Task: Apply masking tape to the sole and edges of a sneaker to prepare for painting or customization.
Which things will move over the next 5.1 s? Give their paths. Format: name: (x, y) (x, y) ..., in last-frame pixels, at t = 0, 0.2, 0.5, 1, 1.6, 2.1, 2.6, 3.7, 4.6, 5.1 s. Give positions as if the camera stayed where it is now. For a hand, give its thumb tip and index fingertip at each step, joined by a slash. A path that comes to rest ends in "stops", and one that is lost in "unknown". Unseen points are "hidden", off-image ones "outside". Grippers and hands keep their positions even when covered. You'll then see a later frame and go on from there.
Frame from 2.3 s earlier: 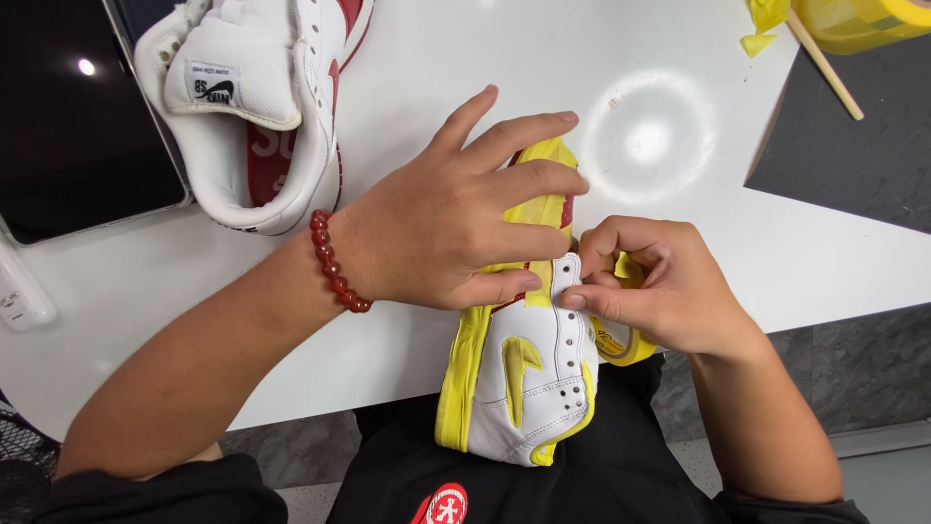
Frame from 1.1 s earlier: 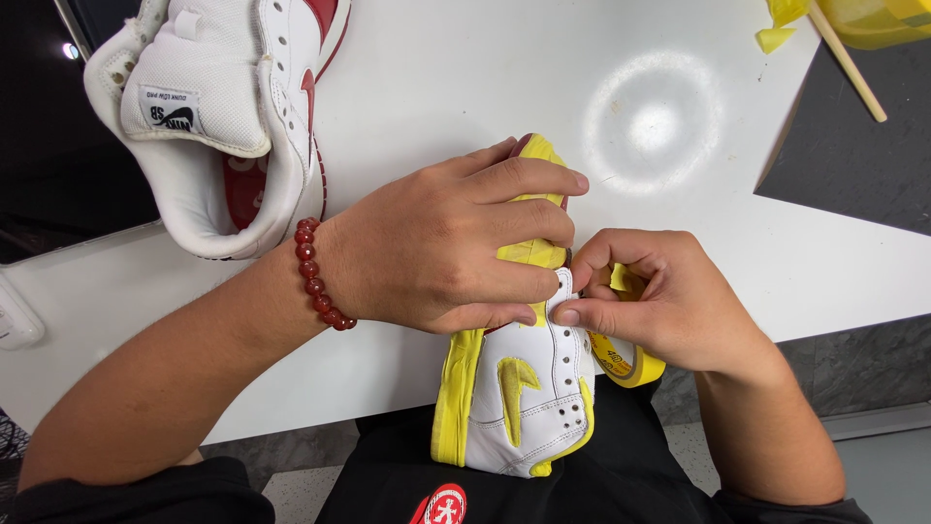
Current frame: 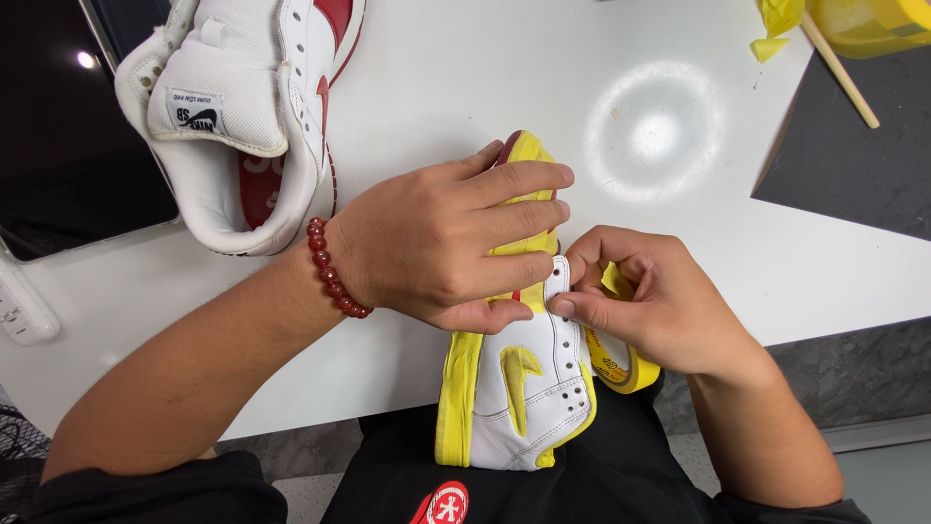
sneaker masked with yellow tape: (516, 320) (512, 319) (511, 321) (519, 325) (530, 361) (530, 361) (530, 361) (530, 361) (530, 361) (538, 350)
narrow yellow masking tape roll: (620, 344) (617, 344) (620, 348) (674, 388) outside (744, 448) (717, 376) (749, 372) (711, 292) (698, 281)
left hand: (524, 306)/(521, 263) (516, 299)/(531, 253) (522, 265)/(558, 150) (520, 253)/(507, 144) (621, 363)/(591, 265) (609, 342)/(535, 306) (494, 350)/(416, 349) (518, 351)/(453, 358) (469, 320)/(460, 298) (513, 338)/(529, 330)
right hand: (560, 307)/(569, 292) (554, 306)/(562, 294) (556, 305)/(558, 290) (682, 288)/(621, 281) (661, 489)/(535, 158) (592, 453)/(521, 200) (630, 387)/(637, 324) (611, 373)/(629, 330) (554, 319)/(579, 300) (555, 312)/(583, 299)

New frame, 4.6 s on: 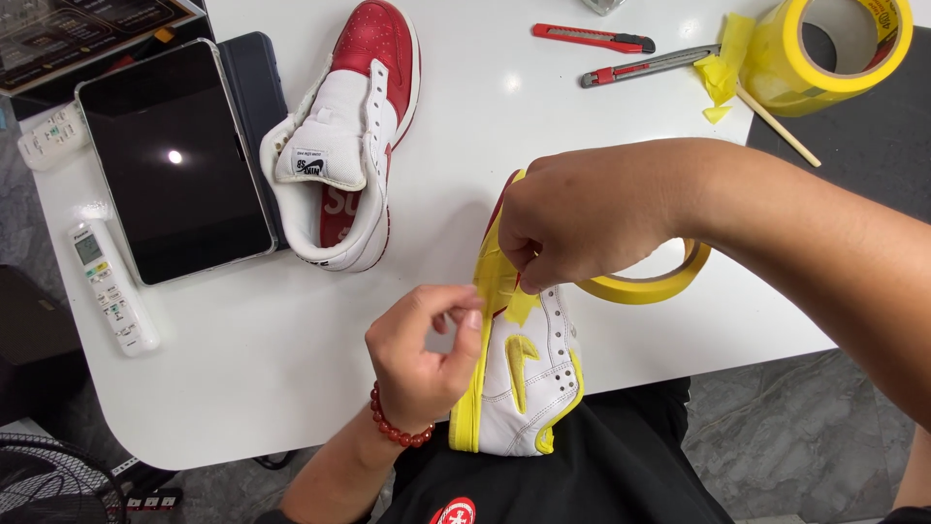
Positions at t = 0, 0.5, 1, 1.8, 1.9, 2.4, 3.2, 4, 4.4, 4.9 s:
narrow yellow masking tape roll: (640, 262) (633, 258) (633, 272) (608, 259) (602, 264) (584, 283) hidden hidden hidden hidden
left hand: (474, 304)/(466, 285) (507, 316)/(518, 304) (505, 326)/(518, 319) (498, 324)/(514, 301) (496, 324)/(511, 298) (490, 322)/(508, 293) (490, 326)/(506, 292) (522, 305)/(494, 179) (519, 296)/(498, 170) (522, 275)/(499, 172)
right hand: (533, 288)/(552, 279) (535, 287)/(556, 280) (542, 286)/(564, 273) (537, 259)/(540, 238) (537, 257)/(538, 235) (533, 255)/(538, 235) (533, 255)/(537, 233) (535, 254)/(535, 238) (542, 248)/(561, 233) (548, 259)/(541, 227)

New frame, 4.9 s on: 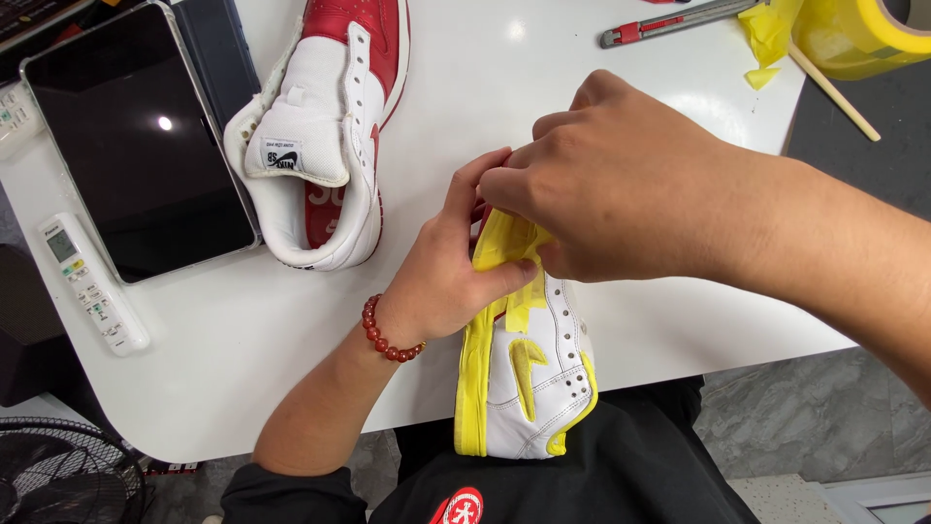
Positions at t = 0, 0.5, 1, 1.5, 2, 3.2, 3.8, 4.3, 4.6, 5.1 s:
sneaker masked with yellow tape: (521, 320) (519, 323) (522, 322) (511, 342) (469, 364) (469, 360) (479, 357) (489, 370) (501, 372) (531, 361)
narrow yellow masking tape roll: hidden hidden hidden (579, 164) (499, 191) (579, 200) (578, 207) (584, 197) stops
left hand: (532, 271)/(504, 151) (531, 267)/(507, 148) (535, 258)/(517, 140) (530, 268)/(504, 154) (475, 294)/(441, 186) (463, 309)/(430, 192) (465, 355)/(442, 199) (469, 330)/(481, 211) (489, 332)/(504, 221) (518, 317)/(539, 196)
right hand: (562, 254)/(553, 217) (535, 253)/(523, 235) (537, 267)/(556, 246) (543, 277)/(535, 250) (485, 304)/(487, 286) (618, 143)/(611, 140) (614, 164)/(634, 95) (519, 434)/(487, 347) (543, 447)/(503, 360) (566, 383)/(555, 328)

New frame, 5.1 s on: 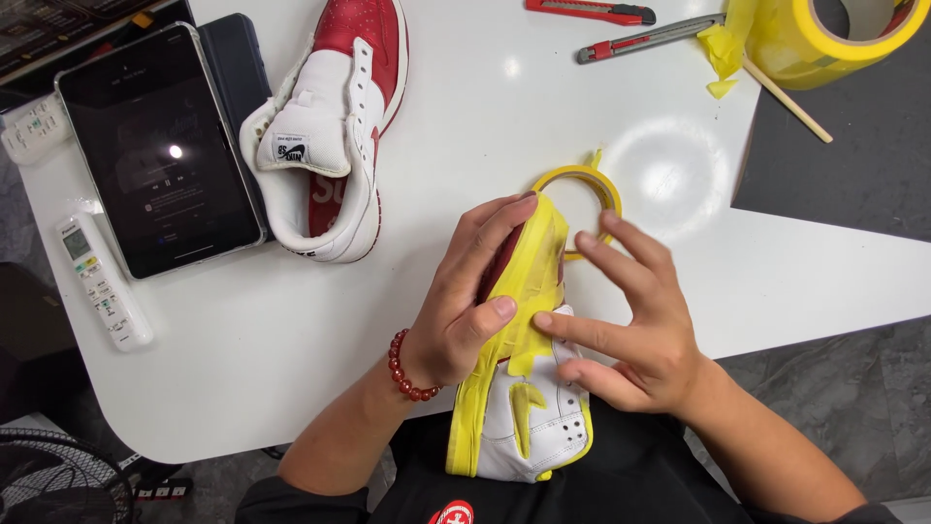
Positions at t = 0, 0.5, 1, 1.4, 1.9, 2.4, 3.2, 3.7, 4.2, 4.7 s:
sneaker masked with yellow tape: (518, 346) (526, 357) (523, 362) (521, 366) (519, 364) (488, 322) (496, 324) (494, 326) (475, 314) (495, 282)
left hand: (506, 306)/(525, 201) (541, 310)/(544, 212) (541, 313)/(541, 217) (536, 307)/(534, 214) (527, 303)/(520, 208) (453, 337)/(381, 220) (478, 364)/(406, 257) (480, 375)/(407, 264) (438, 407)/(251, 305) (488, 425)/(336, 407)
right hand: (551, 370)/(541, 318) (539, 342)/(561, 332) (562, 370)/(554, 339) (566, 366)/(555, 340) (539, 365)/(543, 347) (534, 368)/(536, 333) (516, 435)/(535, 356) (513, 458)/(528, 374) (558, 390)/(585, 382) (549, 356)/(541, 332)

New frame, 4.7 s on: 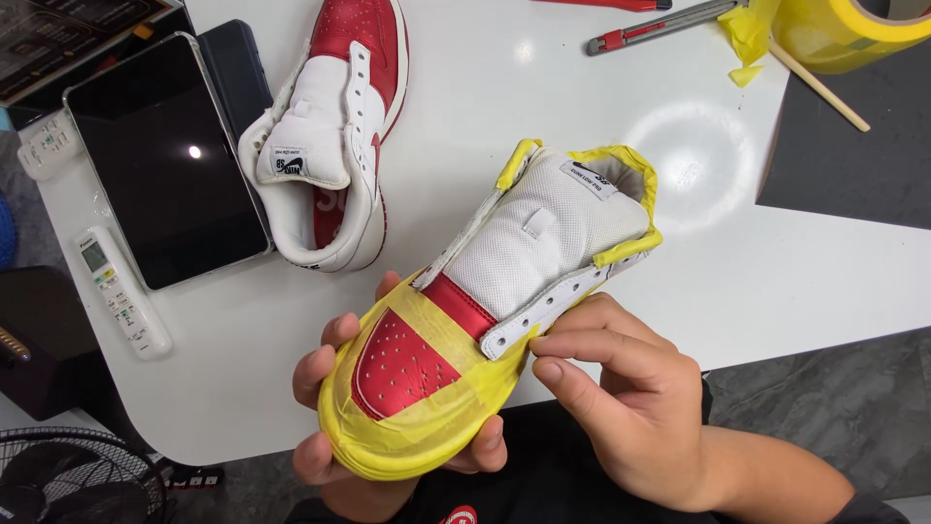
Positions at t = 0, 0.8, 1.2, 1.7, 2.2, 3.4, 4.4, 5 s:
sneaker masked with yellow tape: (487, 298) (477, 288) (467, 283) (542, 276) (614, 269) (561, 307) (552, 340) (552, 340)
narrow yellow masking tape roll: (569, 210) (569, 210) (569, 210) (569, 210) (569, 210) (569, 210) (535, 202) (446, 285)
left hand: (486, 442)/(329, 434) (454, 437)/(318, 370) (463, 395)/(298, 401) (418, 316)/(347, 248) (533, 293)/(471, 220) (482, 352)/(478, 289) (584, 284)/(513, 184) (491, 326)/(456, 284)
right hand: (546, 371)/(537, 347) (533, 355)/(524, 331) (550, 342)/(548, 319) (665, 289)/(715, 183) (713, 325)/(787, 240) (697, 258)/(710, 218) (578, 194)/(577, 171) (541, 277)/(530, 273)

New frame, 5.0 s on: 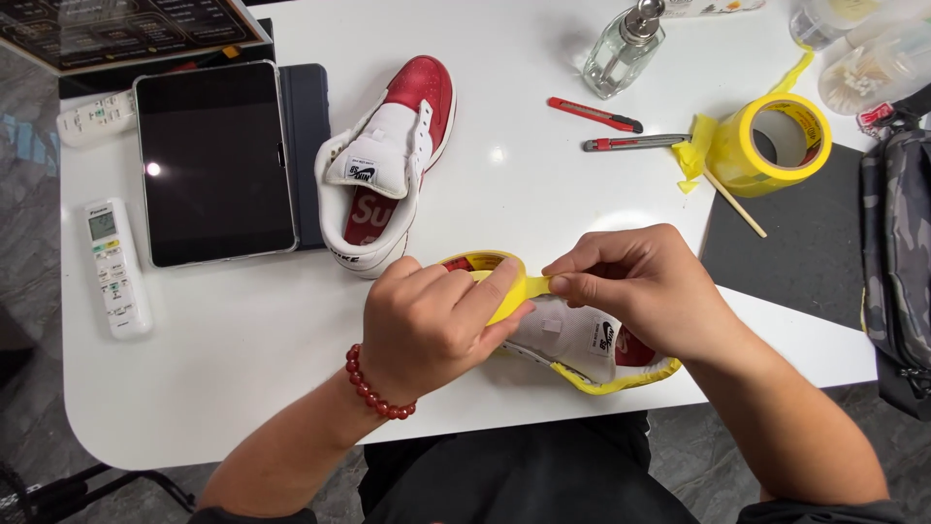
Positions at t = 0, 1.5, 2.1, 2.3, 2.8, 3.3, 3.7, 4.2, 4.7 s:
sneaker masked with yellow tape: (556, 335) (571, 275) (581, 270) stops
narrow yellow masking tape roll: (477, 285) (489, 315) (551, 230) (547, 230) (534, 263) (530, 335) (523, 349) (518, 341) (418, 317)
small torn piece of yellow tape: hidden hidden hidden hidden hidden hidden hidden (537, 384) (583, 323)
left hand: (525, 310)/(510, 269) (516, 343)/(503, 307) (564, 289)/(571, 268) (565, 288)/(567, 266) (561, 325)/(564, 296) (548, 378)/(546, 339) (529, 375)/(530, 363) (516, 362)/(515, 357) (449, 350)/(441, 339)
right hand: (561, 284)/(551, 281) (632, 239)/(647, 231) (592, 308)/(585, 271) (587, 311)/(579, 291) (573, 335)/(566, 289) (557, 384)/(556, 371) (545, 384)/(544, 364) (539, 392)/(544, 378) (590, 336)/(584, 318)

